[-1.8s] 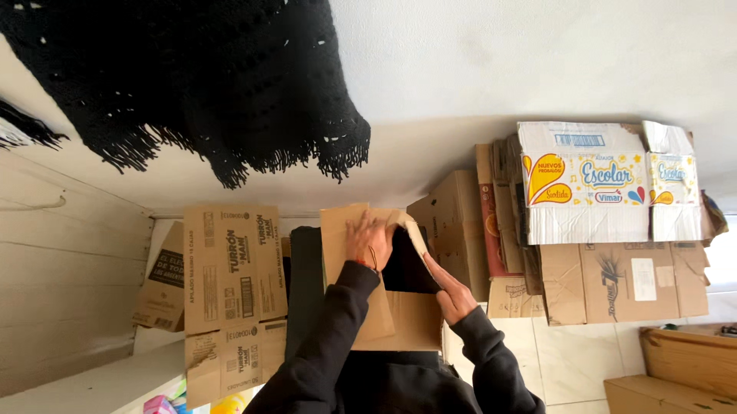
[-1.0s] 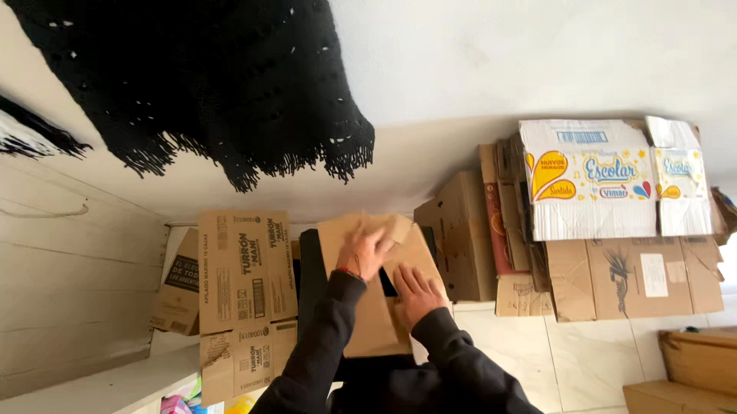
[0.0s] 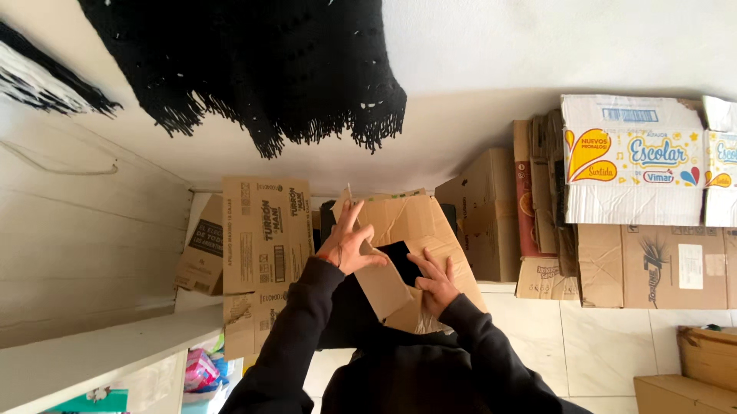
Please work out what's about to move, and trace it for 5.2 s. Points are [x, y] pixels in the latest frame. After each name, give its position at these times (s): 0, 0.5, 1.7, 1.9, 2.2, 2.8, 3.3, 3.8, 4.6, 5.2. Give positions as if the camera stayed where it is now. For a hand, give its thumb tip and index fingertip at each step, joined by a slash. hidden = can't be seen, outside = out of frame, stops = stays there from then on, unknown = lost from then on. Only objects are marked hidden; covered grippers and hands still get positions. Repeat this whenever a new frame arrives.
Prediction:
small brown cardboard box with green print: [407, 265] [407, 265] [413, 253] [398, 282] [393, 287] [391, 283] [394, 283] [388, 285] [390, 279] [391, 279]
left hand: [387, 264]/[365, 241] [396, 260]/[393, 231] [353, 298]/[355, 261] [383, 312]/[356, 274] [399, 315]/[355, 269] [359, 369]/[338, 294] [381, 315]/[369, 275] [393, 272]/[399, 238] [395, 224]/[388, 227] [383, 313]/[394, 279]
right hand: [424, 289]/[416, 293] [410, 294]/[411, 266] [470, 269]/[459, 260] [425, 300]/[441, 279] [398, 290]/[442, 245] [444, 247]/[443, 207] [404, 265]/[408, 239] [418, 283]/[423, 249] [416, 296]/[404, 265] [393, 299]/[386, 283]

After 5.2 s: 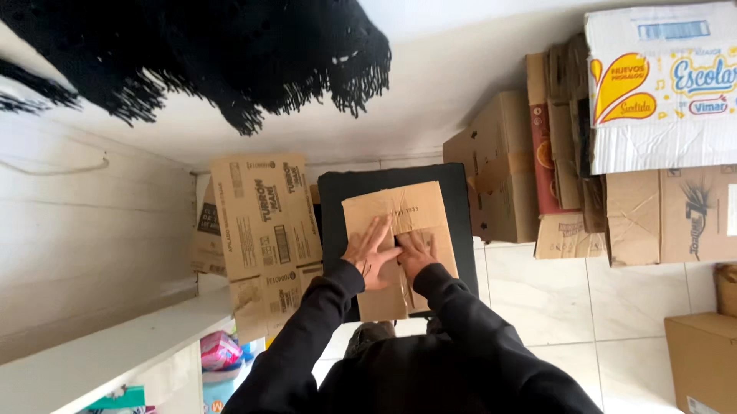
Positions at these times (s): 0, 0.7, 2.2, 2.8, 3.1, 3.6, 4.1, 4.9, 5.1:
small brown cardboard box with green print: [400, 250] [402, 240] [428, 273] [572, 365] [578, 334] [544, 287] [533, 274] stops
left hand: [393, 286]/[402, 250] [387, 254]/[370, 227] [387, 262]/[363, 265] [531, 343]/[495, 315] [543, 338]/[514, 297] [503, 297]/[489, 280] [494, 281]/[479, 267] [600, 327]/[594, 311] [643, 348]/[634, 330]
right hand: [405, 269]/[396, 253] [408, 285]/[419, 271] [469, 286]/[491, 287] [614, 390]/[615, 385] [602, 366]/[615, 375] [559, 306]/[574, 316] [527, 293]/[547, 295] [595, 326]/[594, 311] [634, 339]/[625, 324]

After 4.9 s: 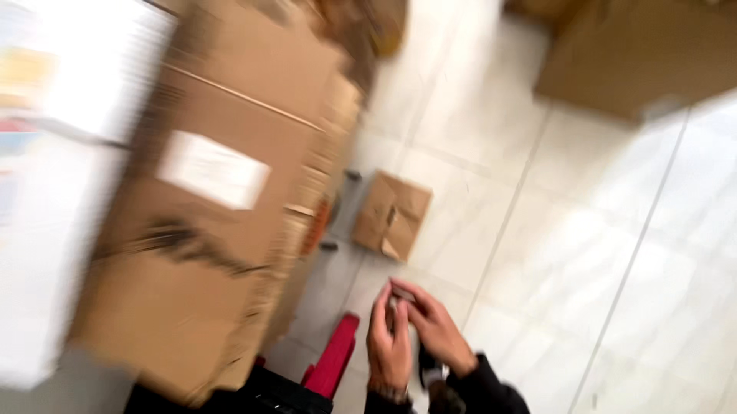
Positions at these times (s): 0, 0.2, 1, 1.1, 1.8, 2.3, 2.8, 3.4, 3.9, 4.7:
white Escolar cardboard box: [58, 173] [58, 173] [58, 173] [58, 173] [56, 318] outside outside outside outside outside
left hand: [400, 306]/[389, 285] [375, 372]/[367, 340] outside outside outside outside outside outside outside outside
right hand: [401, 303]/[391, 282] [375, 351]/[363, 335] [79, 412]/[131, 353] [78, 370]/[127, 337] outside outside outside [188, 407]/[206, 386] outside outside

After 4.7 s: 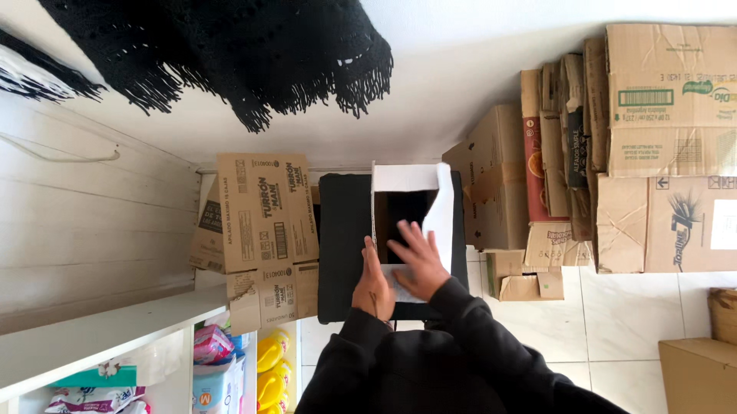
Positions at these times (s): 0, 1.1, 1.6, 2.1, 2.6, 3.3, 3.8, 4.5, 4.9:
white Escolar cardboard box: [411, 232] [404, 236] [402, 234] [401, 234] [398, 231] [407, 236] [416, 234] [402, 249] [390, 245]
left hand: [380, 275]/[368, 237] [405, 194]/[413, 170] [410, 182]/[407, 165] [399, 273]/[397, 241] [392, 256]/[384, 232] [391, 289]/[396, 275] [403, 271]/[381, 257] [382, 273]/[359, 233] [394, 282]/[360, 242]
right hand: [399, 269]/[393, 237] [438, 245]/[431, 207] [419, 259]/[413, 221] [409, 267]/[397, 252] [415, 288]/[414, 289] [410, 282]/[409, 260] [442, 238]/[450, 234] [449, 261]/[441, 238] [401, 284]/[417, 244]

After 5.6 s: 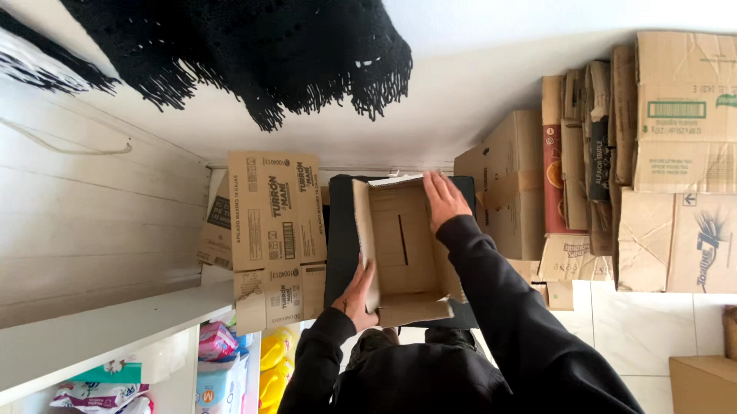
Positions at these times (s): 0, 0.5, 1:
left hand: [374, 316]/[373, 260] [391, 288]/[378, 260] [398, 234]/[405, 193]
right hand: [441, 213]/[424, 175] [421, 235]/[434, 196] [420, 256]/[424, 219]

